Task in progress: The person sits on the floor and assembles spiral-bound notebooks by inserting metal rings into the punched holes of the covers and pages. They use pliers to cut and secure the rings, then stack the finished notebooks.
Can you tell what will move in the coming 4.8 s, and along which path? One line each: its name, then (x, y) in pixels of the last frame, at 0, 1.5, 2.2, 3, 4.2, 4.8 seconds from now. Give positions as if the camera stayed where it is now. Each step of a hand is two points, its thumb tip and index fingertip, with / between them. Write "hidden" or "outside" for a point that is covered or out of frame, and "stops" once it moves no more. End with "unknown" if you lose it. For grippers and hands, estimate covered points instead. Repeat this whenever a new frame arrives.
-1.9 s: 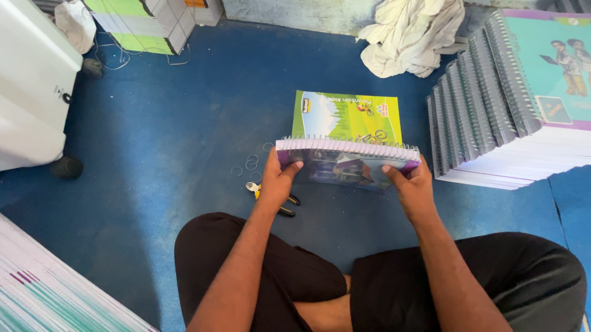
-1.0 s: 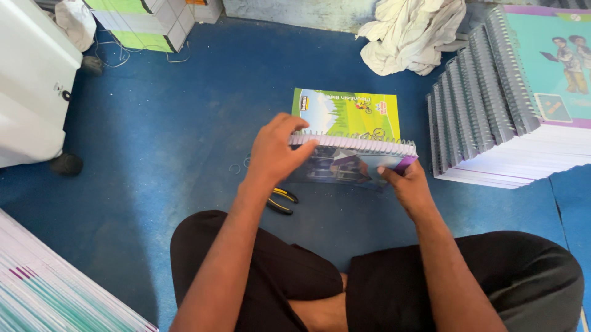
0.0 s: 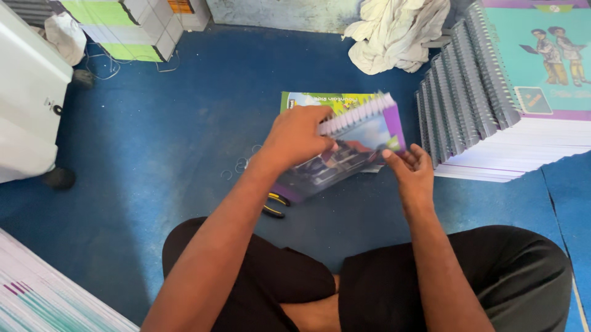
purple spiral notebooks with house cover: (334, 150) (315, 151) (298, 147) (306, 151) (327, 166) (329, 178)
left hand: (332, 149)/(330, 123) (280, 166)/(277, 144) (260, 153)/(278, 142) (268, 156)/(282, 150) (284, 153)/(297, 157) (291, 159)/(298, 160)
right hand: (384, 153)/(406, 141) (363, 174)/(368, 160) (345, 192)/(349, 169) (347, 186)/(355, 176) (370, 161)/(361, 149) (354, 170)/(352, 161)

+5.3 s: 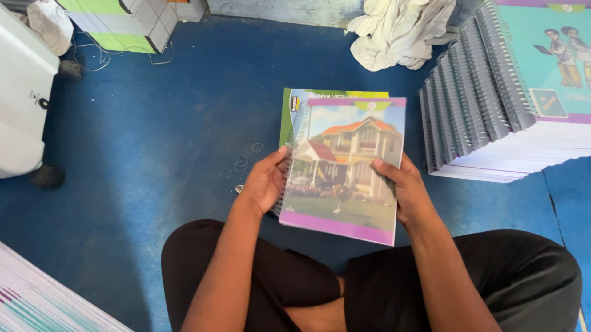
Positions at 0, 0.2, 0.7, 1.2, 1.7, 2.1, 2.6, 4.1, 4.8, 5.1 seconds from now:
purple spiral notebooks with house cover: (342, 169) (354, 155) (357, 137) (356, 134) (366, 134) (369, 155) (371, 169) (590, 67) (572, 72) (566, 72)
left hand: (283, 147)/(296, 151) (294, 162)/(303, 166) (326, 127)/(319, 124) (346, 125)/(337, 97) (338, 122)/(342, 107) (344, 124)/(352, 117) (344, 124)/(360, 107) (536, 65)/(512, 65) (542, 61)/(522, 69) (540, 60)/(519, 72)
right hand: (376, 164)/(375, 142) (386, 157)/(384, 139) (387, 155)/(377, 142) (368, 164)/(346, 166) (392, 162)/(395, 164) (395, 158)/(393, 117) (375, 160)/(382, 133) outside outside (588, 58)/(590, 68)

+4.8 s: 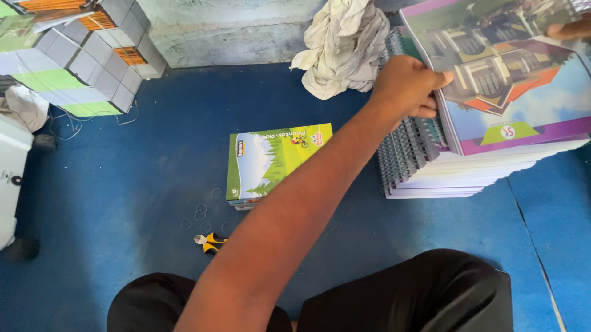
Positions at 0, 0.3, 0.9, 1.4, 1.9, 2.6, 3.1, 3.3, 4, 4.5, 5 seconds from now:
purple spiral notebooks with house cover: (503, 72) (499, 72) (491, 67) (487, 66) (483, 69) (476, 70) (472, 74) (475, 80) stops
left hand: (451, 74)/(441, 81) (448, 74)/(436, 86) (441, 100)/(428, 87) (448, 107)/(442, 94) (467, 146)/(454, 116) (461, 148)/(448, 119) (406, 164)/(401, 117) (370, 182)/(367, 143) (346, 217)/(353, 191) (345, 220)/(351, 196) (346, 221)/(352, 197)
right hand: (524, 40)/(528, 46) (526, 51)/(533, 59) (528, 52)/(535, 62) (517, 58)/(543, 37) (576, 113)/(562, 97) (558, 117)/(545, 102) (562, 116)/(546, 103) (522, 151)/(524, 129) (374, 226)/(374, 203) (373, 230)/(387, 201) (374, 228)/(393, 198)

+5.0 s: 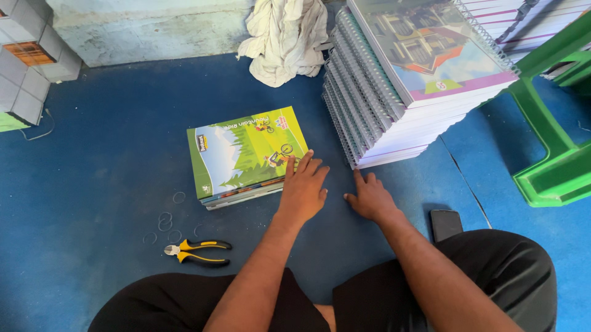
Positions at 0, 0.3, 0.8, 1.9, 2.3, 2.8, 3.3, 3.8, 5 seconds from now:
right hand: (346, 197)/(358, 167) (347, 197)/(358, 167) (348, 198)/(369, 165) (350, 197)/(376, 158) (349, 194)/(378, 157) (350, 193)/(382, 157) (352, 191)/(383, 153) (356, 186)/(390, 150) (362, 181)/(393, 144)

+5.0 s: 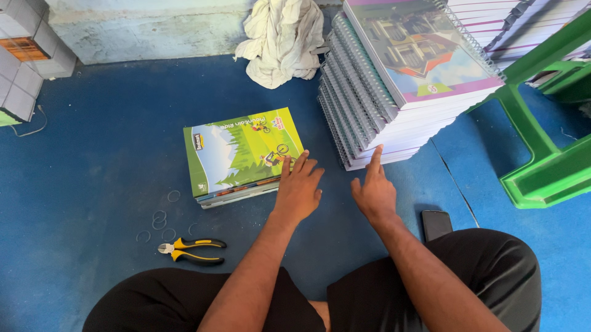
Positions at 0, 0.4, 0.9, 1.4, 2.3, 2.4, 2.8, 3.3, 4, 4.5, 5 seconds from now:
right hand: (356, 182)/(386, 146) (359, 175)/(389, 141) (360, 175)/(388, 141) (362, 169)/(392, 137) (365, 167)/(396, 133) (365, 167)/(396, 133) (370, 164)/(399, 129) (372, 161)/(400, 127) (379, 156)/(406, 122) (383, 153)/(411, 118) (390, 148)/(426, 113)

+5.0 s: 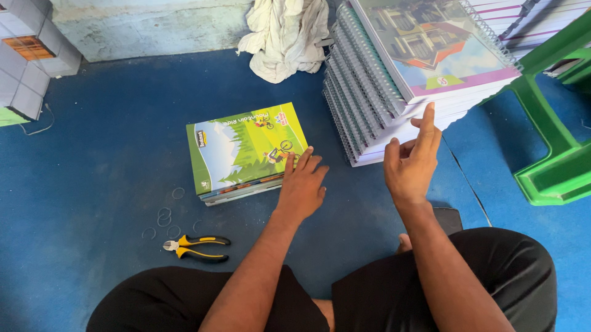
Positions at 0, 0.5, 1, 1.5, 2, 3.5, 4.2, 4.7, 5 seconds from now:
small wire ring offcut: (149, 233) (149, 233) (149, 233) (149, 233) (149, 233) (136, 225) hidden hidden hidden
left hand: (322, 190)/(327, 168) (324, 187)/(328, 166) (287, 169)/(284, 153) (259, 191)/(250, 170) (265, 193)/(249, 165) (150, 220)/(141, 211) (162, 214)/(161, 208) (160, 216)/(164, 213) (166, 216)/(167, 211)
right hand: (396, 142)/(434, 104) (395, 141)/(425, 102) (367, 148)/(384, 116) (306, 193)/(298, 171) (287, 197)/(278, 175) (288, 187)/(279, 165) (286, 191)/(276, 170) stops

